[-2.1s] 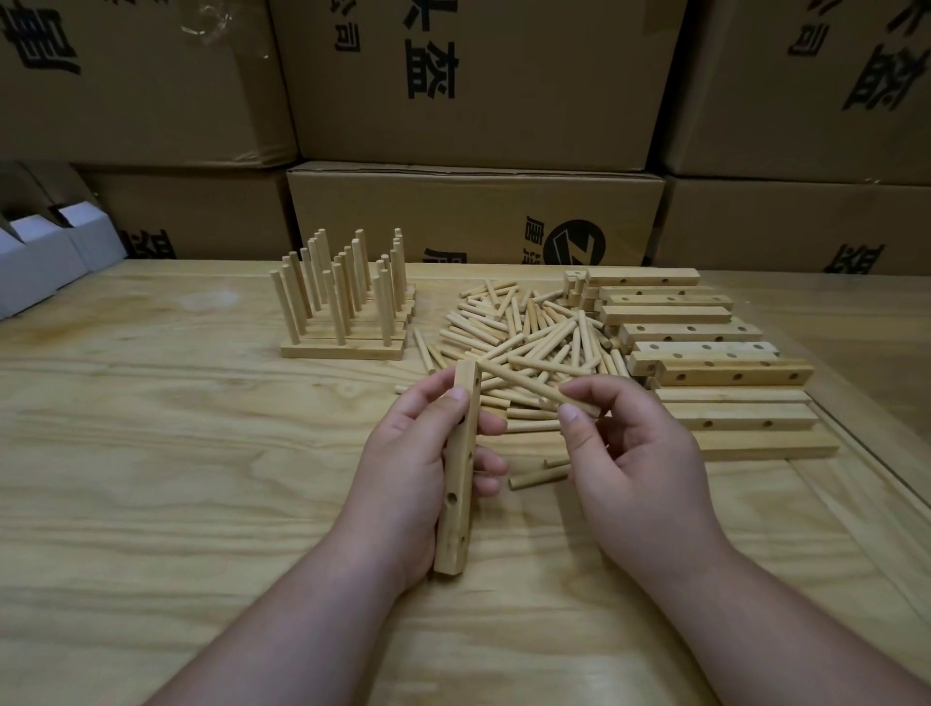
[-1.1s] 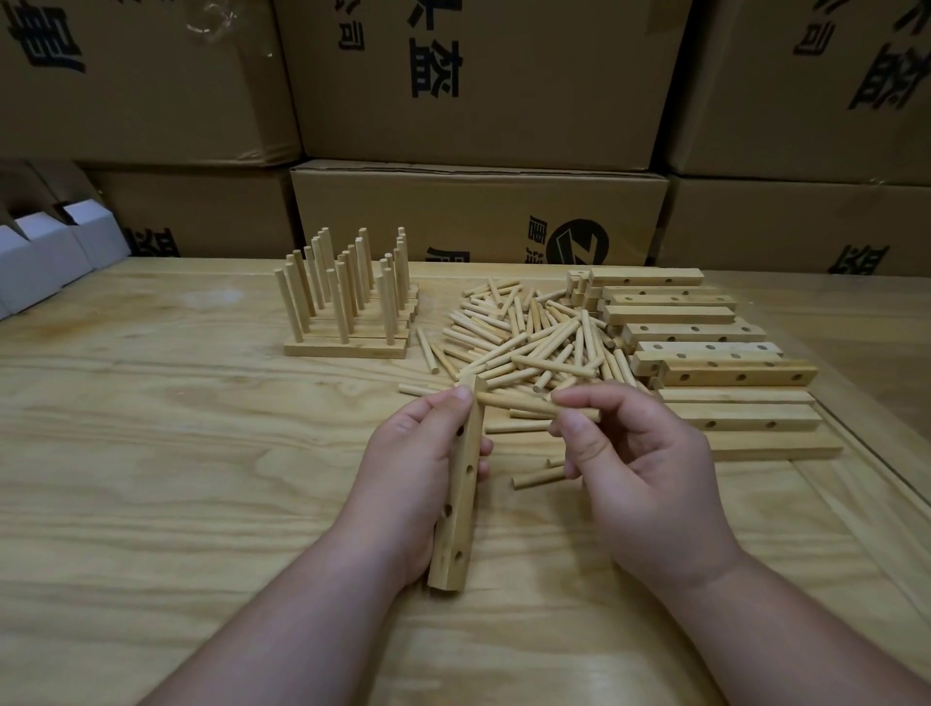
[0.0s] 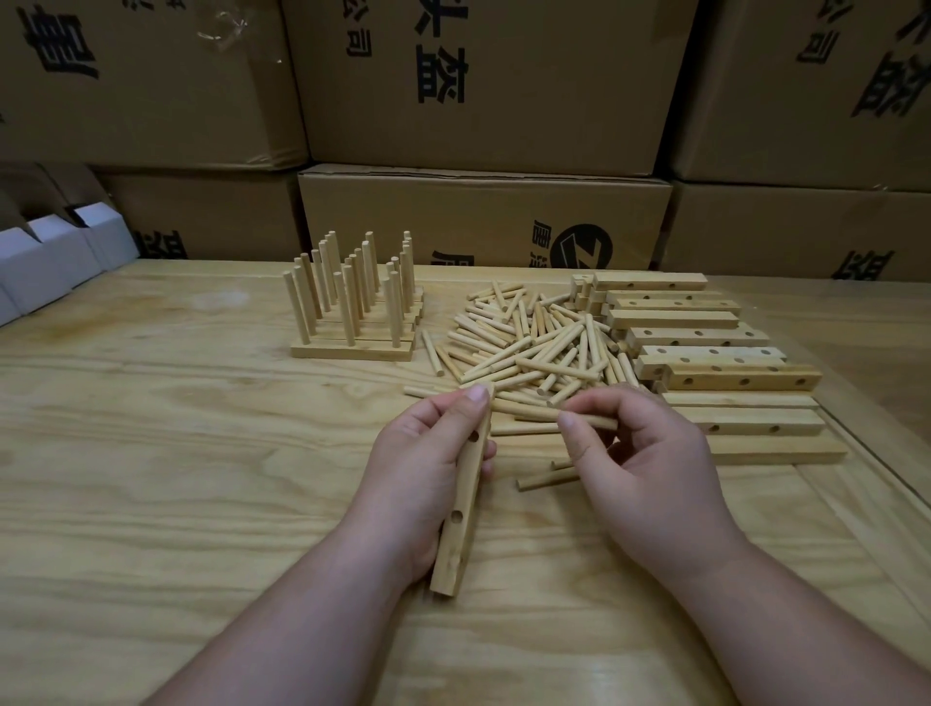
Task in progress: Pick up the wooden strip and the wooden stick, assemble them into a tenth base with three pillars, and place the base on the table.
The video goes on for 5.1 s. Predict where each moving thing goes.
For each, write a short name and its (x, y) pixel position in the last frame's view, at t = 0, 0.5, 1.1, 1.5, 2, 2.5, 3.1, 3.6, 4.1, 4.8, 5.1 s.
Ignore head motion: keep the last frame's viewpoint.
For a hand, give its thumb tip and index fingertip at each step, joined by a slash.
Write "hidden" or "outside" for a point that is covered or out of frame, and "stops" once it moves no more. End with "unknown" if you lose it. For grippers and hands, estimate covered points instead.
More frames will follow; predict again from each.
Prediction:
wooden strip with holes: (464, 489) (468, 497) (471, 437) (459, 425) (461, 425) (462, 425) (449, 426) (468, 434) (467, 434) (483, 442) (484, 443)
wooden stick: (554, 415) (562, 427) (561, 367) (523, 333) (526, 335) (528, 337) (493, 329) (531, 342) (530, 343) (570, 374) (574, 378)
wooden stick: (556, 476) (556, 476) (556, 476) (532, 482) (581, 409) (531, 421) (533, 421) (550, 420) (548, 445) (551, 452) (552, 455)
left hand: (492, 388)/(498, 394) (507, 402)/(506, 406) (479, 383)/(500, 405) (450, 373)/(477, 400) (454, 376)/(483, 394) (457, 374)/(485, 396) (450, 376)/(472, 397) (505, 402)/(492, 397) (452, 386)/(491, 393) (481, 394)/(512, 403) (485, 393)/(511, 407)
right hand: (558, 420)/(558, 412) (544, 429)/(541, 419) (603, 386)/(603, 378) (522, 480)/(508, 469) (605, 410)/(611, 396) (567, 437)/(572, 424) (588, 416)/(580, 406) (551, 426)/(546, 409) (527, 454)/(512, 415) (524, 461)/(516, 443) (528, 450)/(512, 455)

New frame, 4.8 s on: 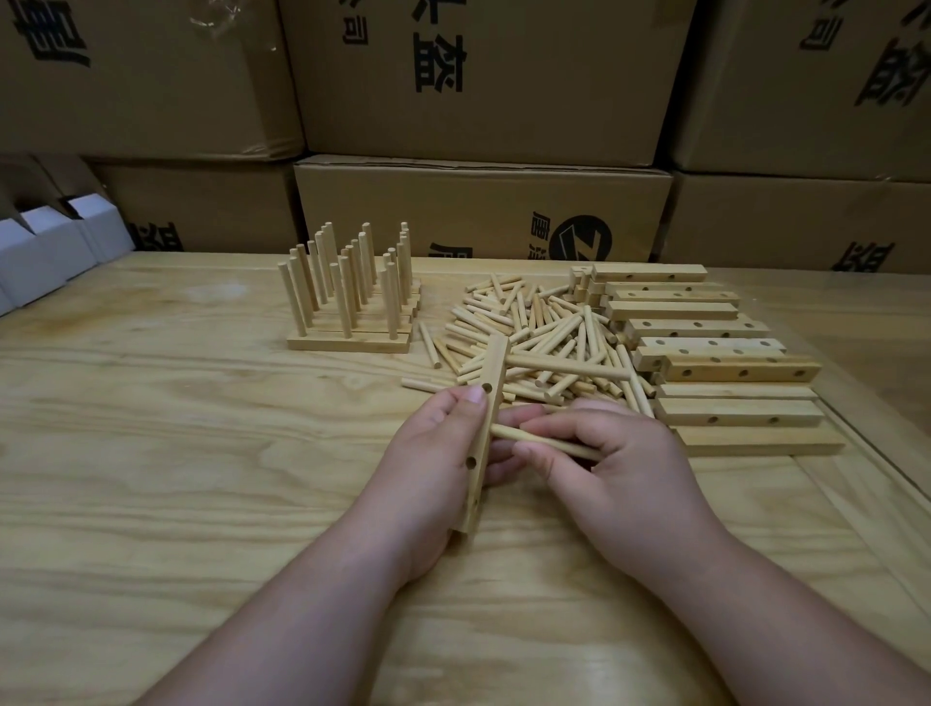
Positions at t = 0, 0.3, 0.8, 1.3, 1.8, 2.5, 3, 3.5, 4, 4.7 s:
wooden strip with holes: (480, 434) (481, 435) (456, 416) (446, 410) (463, 416) (430, 413) stops
wooden stick: (567, 365) (571, 369) (490, 315) (461, 309) (516, 325) (453, 318) (440, 322) (435, 319) (451, 310) (462, 314)
wooden stick: (547, 443) (548, 445) (501, 379) (476, 363) (534, 395) (485, 370) (484, 360) (466, 367) (476, 375) (481, 384)
wooden stick: (566, 444) (566, 444) (566, 444) (560, 439) (557, 433) (519, 404) (520, 400) (507, 450) (503, 459) (500, 457)
left hand: (478, 385)/(509, 394) (482, 385)/(508, 398) (439, 379)/(479, 381) (422, 378)/(473, 377) (515, 407)/(487, 379) (466, 389)/(442, 377) (454, 385)/(441, 374) (412, 375)/(437, 366) stops
right hand: (520, 452)/(512, 434) (524, 441)/(509, 446) (580, 393)/(569, 399) (555, 440)/(548, 434) (529, 437)/(528, 416) (548, 419)/(554, 403) (564, 410)/(565, 400) (553, 447)/(560, 451) (541, 453)/(538, 455) (528, 430)/(528, 449)

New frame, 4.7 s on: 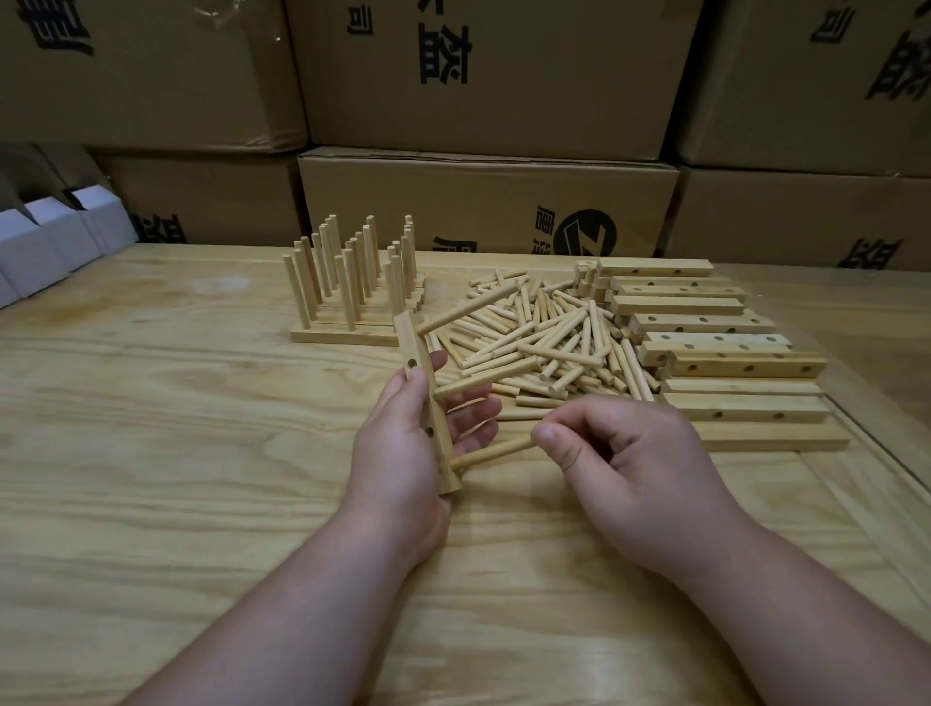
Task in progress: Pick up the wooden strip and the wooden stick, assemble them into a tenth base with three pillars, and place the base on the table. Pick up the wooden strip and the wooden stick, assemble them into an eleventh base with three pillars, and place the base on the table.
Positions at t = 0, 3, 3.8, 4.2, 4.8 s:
wooden strip with holes: (428, 403) (350, 346) stops
wooden stick: (467, 307) (292, 303) stops
wooden stick: (486, 377) (345, 304) stops
wooden stick: (506, 448) (392, 306) stops
wooden strip with holes: (764, 437) hidden (764, 421) (692, 430) (555, 440)
left hand: (413, 366)/(449, 354) (514, 336)/(562, 370) (494, 390)/(530, 399) (485, 385)/(526, 400) (458, 370)/(498, 416)
right hand: (534, 423)/(533, 442) (569, 371)/(564, 379) (639, 451)/(674, 409) (619, 450)/(631, 400) (585, 450)/(557, 416)

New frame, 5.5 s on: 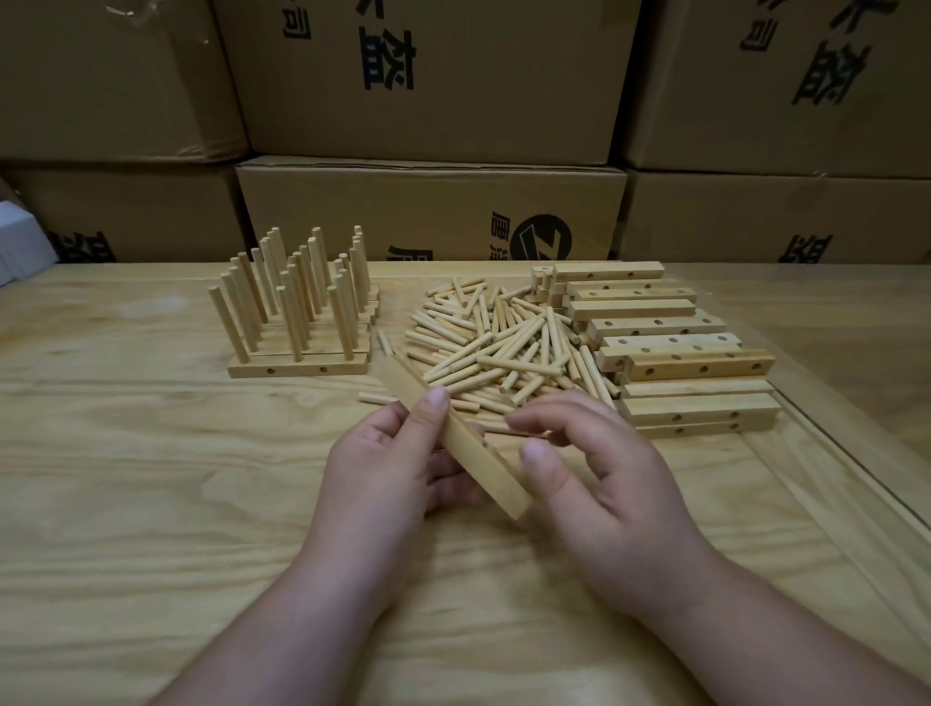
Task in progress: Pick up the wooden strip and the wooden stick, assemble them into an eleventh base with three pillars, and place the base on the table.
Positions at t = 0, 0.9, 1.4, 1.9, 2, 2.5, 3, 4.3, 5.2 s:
wooden strip with holes: (458, 437) (406, 458) (440, 485) (453, 491) (453, 491) (456, 496) (457, 521) (440, 532) (447, 540)
wooden stick: (499, 426) (533, 437) (537, 409) (544, 414) (545, 414) (544, 419) (535, 439) (533, 450) (533, 458)
left hand: (445, 392)/(459, 408) (380, 389)/(435, 387) (444, 395)/(487, 412) (467, 406)/(499, 416) (468, 405)/(501, 417) (459, 391)/(505, 420) (464, 407)/(487, 441) (477, 401)/(487, 468) (488, 410)/(495, 470)
right hand: (522, 441)/(505, 420) (536, 441)/(539, 445) (554, 418)/(538, 398) (550, 426)/(541, 406) (550, 426)/(541, 406) (531, 435)/(528, 408) (517, 450)/(515, 431) (524, 447)/(513, 444) (512, 449)/(517, 480)

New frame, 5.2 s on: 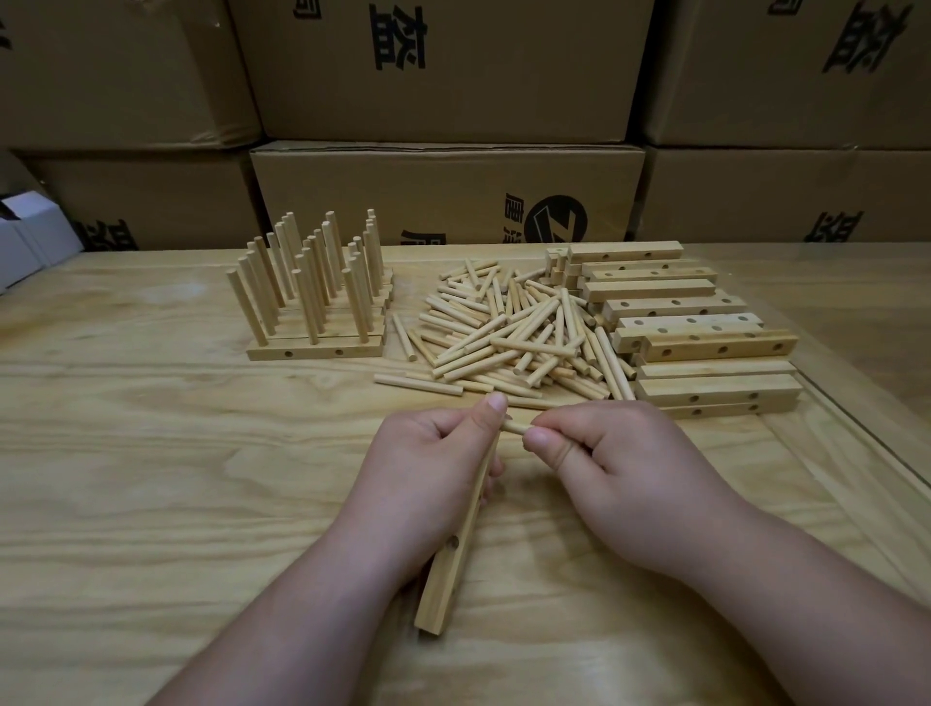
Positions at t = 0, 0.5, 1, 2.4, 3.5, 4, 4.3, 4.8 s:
wooden strip with holes: (463, 515) (462, 517) (464, 517) (415, 395) (467, 427) (469, 428) (470, 424) (482, 384)
wooden stick: (547, 437) (548, 438) (547, 441) (439, 285) (548, 349) (550, 350) (547, 349) (559, 317)
wooden stick: (535, 403) (535, 403) (535, 403) (531, 416) (534, 423) (537, 425) (538, 426) (548, 385)
left hand: (503, 389)/(509, 449) (503, 391)/(513, 454) (509, 390)/(517, 443) (393, 368)/(444, 388) (475, 387)/(489, 417) (478, 388)/(489, 418) (474, 390)/(487, 427) (454, 384)/(493, 416)
right hand: (526, 427)/(532, 458) (525, 420)/(516, 452) (526, 428)/(558, 473) (546, 423)/(540, 421) (526, 427)/(516, 411) (525, 429)/(514, 419) (522, 428)/(509, 427) (570, 372)/(564, 369)

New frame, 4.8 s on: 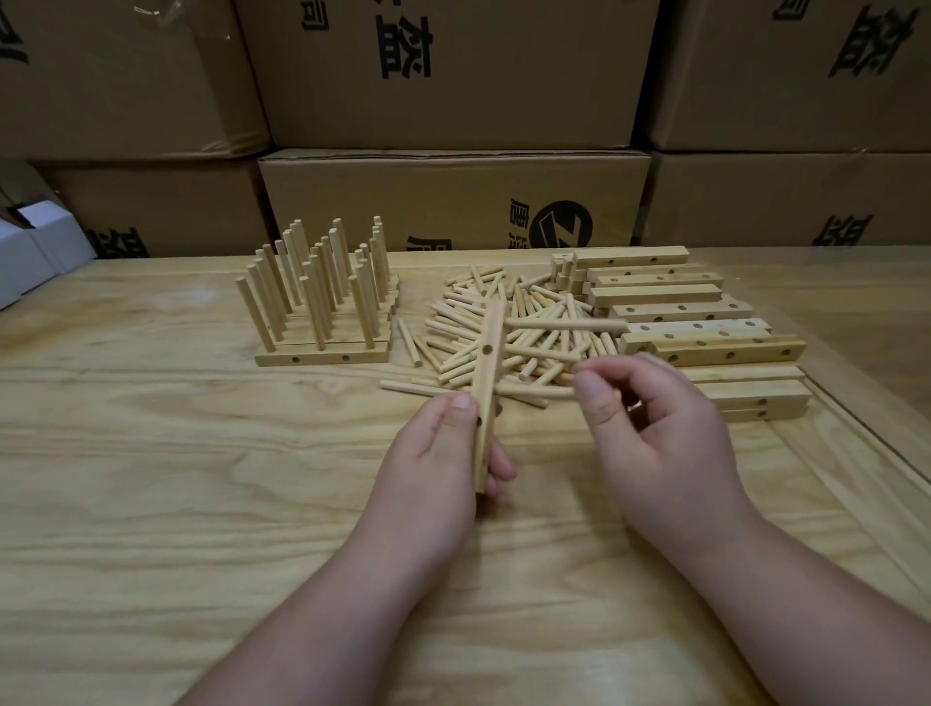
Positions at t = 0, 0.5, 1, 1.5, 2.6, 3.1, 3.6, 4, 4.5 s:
wooden strip with holes: (487, 390) (439, 382) (442, 381) (439, 380) (439, 375) (441, 374) (450, 376) (445, 370) (444, 368)
wooden stick: (564, 323) (481, 286) (488, 285) (483, 285) (504, 292) (509, 295) (524, 306) (519, 297) (521, 292)
wooden stick: (553, 392) (489, 344) (495, 346) (492, 344) (505, 360) (510, 363) (520, 375) stops
wooden stick: hidden hidden hidden (535, 418) (507, 440) (510, 445) (514, 450) (511, 446) (509, 453)
left hand: (460, 390)/(498, 423) (414, 381)/(465, 394) (416, 380)/(467, 393) (412, 380)/(461, 392) (417, 377)/(471, 413) (415, 374)/(463, 384) (434, 379)/(473, 401) (424, 375)/(469, 395) (418, 379)/(466, 386)
right hand: (576, 379)/(569, 376) (560, 429)/(525, 364) (557, 423)/(523, 379) (548, 426)/(531, 425) (515, 447)/(505, 436) (507, 452)/(496, 434) (510, 447)/(493, 452) (505, 450)/(488, 440) (497, 452)/(468, 434)

